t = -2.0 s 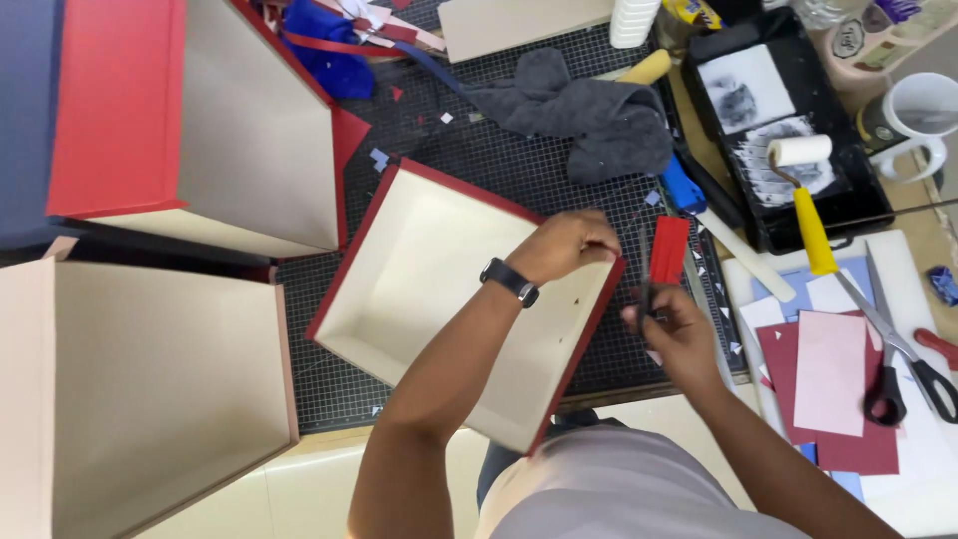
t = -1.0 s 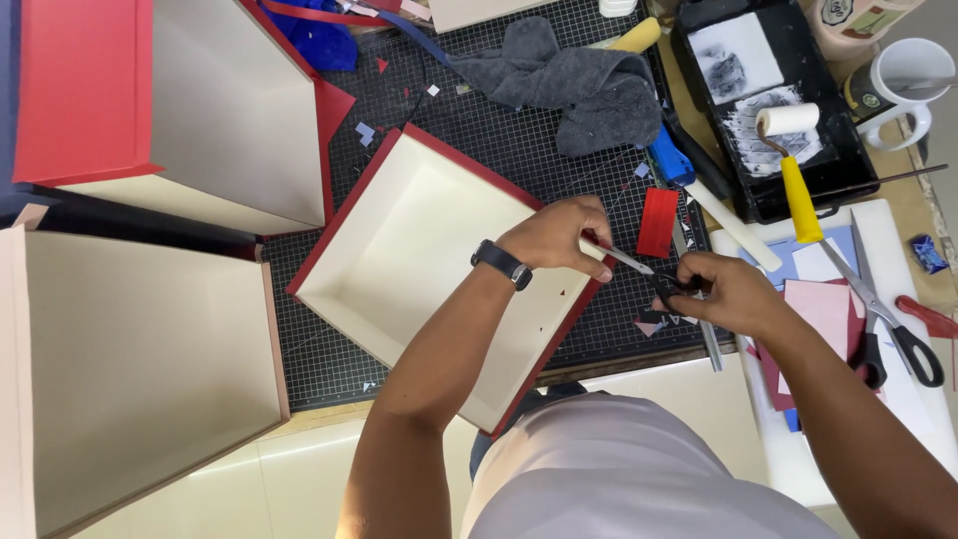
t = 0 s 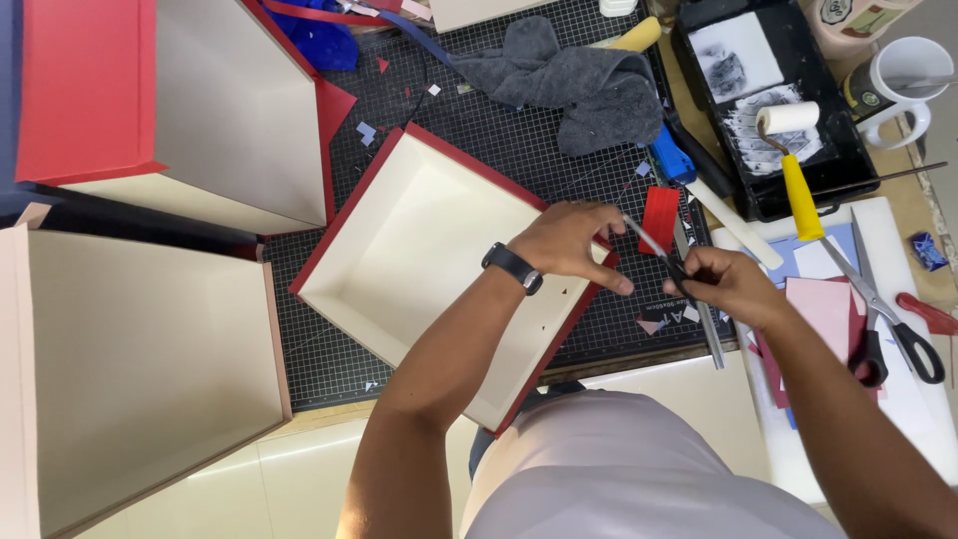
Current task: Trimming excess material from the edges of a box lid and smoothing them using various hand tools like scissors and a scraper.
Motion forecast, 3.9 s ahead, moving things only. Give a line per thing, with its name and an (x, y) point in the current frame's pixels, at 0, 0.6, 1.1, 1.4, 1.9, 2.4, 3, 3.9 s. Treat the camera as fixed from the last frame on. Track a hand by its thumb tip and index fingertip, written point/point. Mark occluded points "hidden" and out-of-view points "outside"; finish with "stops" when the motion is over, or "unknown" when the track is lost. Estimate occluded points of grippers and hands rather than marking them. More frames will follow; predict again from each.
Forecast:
shallow dark red box lid with cream lining: (443, 273) (443, 273) (444, 273) (446, 274) (449, 278) (479, 264) (515, 304) (516, 279)
small black-handled scissors: (666, 260) (611, 267) (610, 266) (640, 259) (525, 231) (513, 182) (447, 131) (441, 112)
left hand: (628, 290)/(623, 235) (594, 277)/(623, 220) (596, 277)/(624, 222) (609, 275)/(630, 214) (381, 164)/(373, 106) (398, 138)/(414, 104) (414, 186)/(419, 173) (414, 155)/(425, 146)
right hand: (680, 287)/(685, 286) (615, 297)/(633, 278) (614, 294)/(627, 283) (623, 280)/(636, 281) (523, 261)/(551, 252) (528, 199)/(533, 178) (459, 175)/(475, 134) (446, 155)/(464, 121)

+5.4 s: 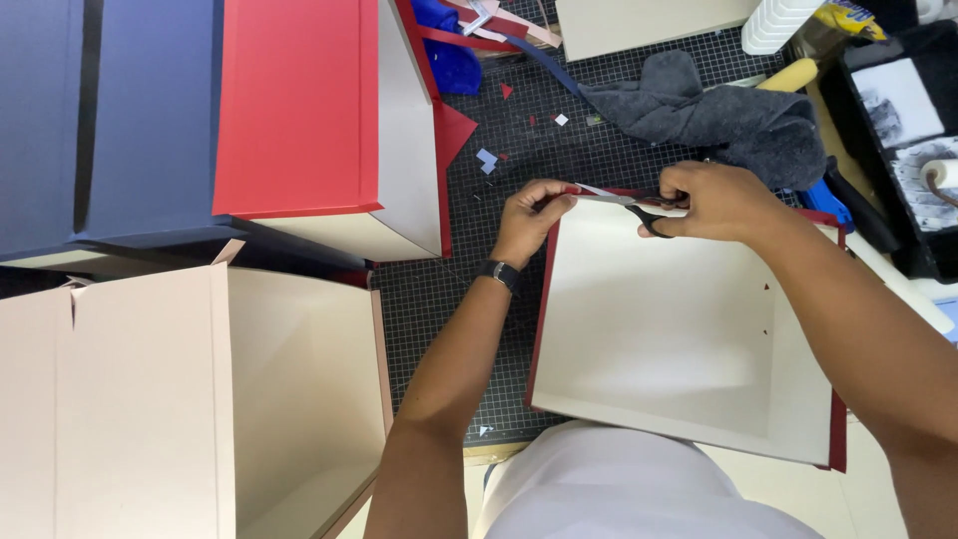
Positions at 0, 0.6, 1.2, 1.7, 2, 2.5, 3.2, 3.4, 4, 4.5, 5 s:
shallow dark red box lid with cream lining: (686, 322) (686, 322) (688, 318) (612, 271) (601, 260) (698, 250) (677, 246) (687, 253) (698, 275) (695, 281) (670, 286)
small black-handled scissors: (632, 204) (620, 201) (659, 175) (739, 192) (855, 296) (857, 370) (805, 361) (807, 355) (804, 353) (789, 351) (850, 330)
left hand: (577, 199)/(575, 186) (580, 201)/(577, 190) (580, 243)/(548, 184) (616, 123)/(655, 89) (742, 230)/(785, 219) (807, 354)/(817, 297) (785, 363)/(764, 356) (794, 360)/(781, 356) (801, 377)/(801, 372) (806, 383)/(795, 380) (726, 427)/(719, 378)
right hand: (655, 231)/(671, 209) (642, 229)/(658, 213) (677, 203)/(686, 187) (738, 235)/(777, 220) (840, 319)/(855, 312) (856, 404)/(900, 397) (842, 407)/(865, 377) (844, 402)/(878, 366) (834, 397)/(886, 368) (812, 383)/(844, 372) (862, 363)/(901, 357)

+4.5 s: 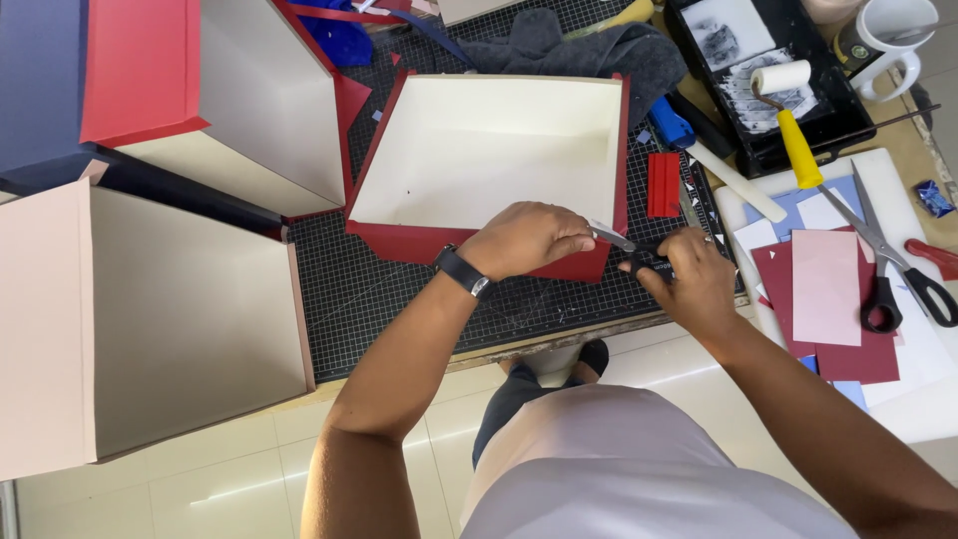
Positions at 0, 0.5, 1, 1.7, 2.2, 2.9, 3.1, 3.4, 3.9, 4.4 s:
shallow dark red box lid with cream lining: (491, 169) (504, 192) (520, 218) (390, 322) (371, 237) (502, 205) (494, 197) (492, 191) (496, 204) (473, 216)
small black-handled scissors: (632, 249) (700, 231) (687, 206) stops
thin dark-handled glue brush: (891, 121) (891, 121) (891, 121) (891, 121) (891, 121) (891, 121) (891, 121) (896, 111) (907, 90) outside
left hand: (586, 244)/(588, 248) (557, 308)/(562, 273) (499, 283)/(489, 256) (250, 410)/(263, 377) (386, 324)/(313, 261) (558, 297)/(578, 266) (520, 283)/(561, 273) (529, 309)/(556, 261) (602, 94)/(586, 58) (572, 110)/(545, 84)
right hand: (639, 267)/(661, 252) (701, 255)/(728, 243) (661, 228)/(666, 220) (534, 220)/(515, 225) (584, 214)/(572, 196) (810, 172)/(820, 165) (895, 141)/(920, 143) (883, 86)/(895, 104) outside/(937, 85) outside

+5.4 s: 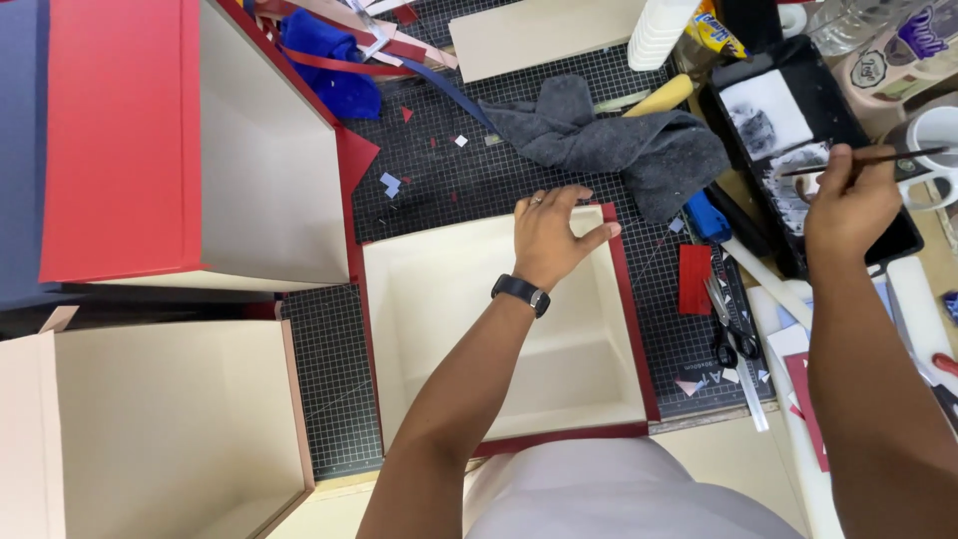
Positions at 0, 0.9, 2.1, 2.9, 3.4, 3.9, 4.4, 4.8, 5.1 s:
shallow dark red box lid with cream lining: (504, 329) (506, 331) (506, 327) (562, 300) (566, 300) (566, 302) (563, 304) (543, 312) (545, 308)
thin dark-handled glue brush: (865, 160) (677, 248) (660, 271) (474, 288) (434, 283) (430, 289) (445, 281) (691, 281) (716, 323)
dark gray cloth: (614, 144) (614, 144) (614, 144) (614, 144) (614, 144) (614, 144) (614, 144) (614, 144) (635, 149)
left hand: (618, 225)/(590, 197) (618, 232)/(590, 209) (549, 229)/(532, 184) (403, 258)/(364, 222) (401, 260)/(361, 224) (400, 261)/(359, 222) (401, 262)/(357, 223) (506, 171)/(491, 152) (601, 135)/(602, 142)
right hand: (846, 149)/(849, 161) (654, 227)/(643, 226) (615, 283)/(637, 259) (463, 283)/(454, 272) (427, 276)/(416, 274) (420, 280)/(411, 278) (438, 271)/(431, 267) (686, 287)/(679, 279) (674, 329)/(693, 313)

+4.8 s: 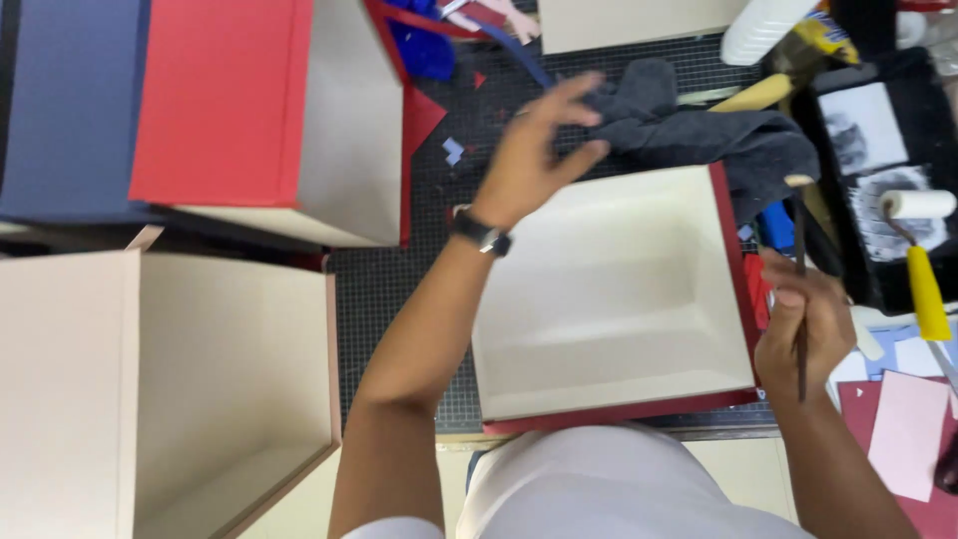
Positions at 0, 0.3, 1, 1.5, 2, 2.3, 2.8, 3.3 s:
shallow dark red box lid with cream lining: (606, 299) (603, 296) (603, 296) (603, 297) (593, 302) (574, 299) (566, 300) (566, 303)
thin dark-handled glue brush: (801, 287) (809, 336) (909, 282) (903, 288) (956, 300) stops
dark gray cloth: (704, 135) (713, 144) (708, 120) (668, 113) stops
left hand: (603, 145)/(595, 123) (681, 124)/(678, 132) (645, 120)/(644, 109) (672, 205)/(690, 154) (706, 190)/(711, 190) (727, 194)/(736, 177) (705, 203)/(705, 204) (691, 195)/(685, 209)
right hand: (790, 293)/(777, 284) (752, 336)/(778, 321) (885, 280)/(882, 261) (883, 299)/(881, 257) (722, 278)/(743, 251) (698, 290)/(711, 282) (695, 296)/(695, 289) (697, 295)/(701, 291)

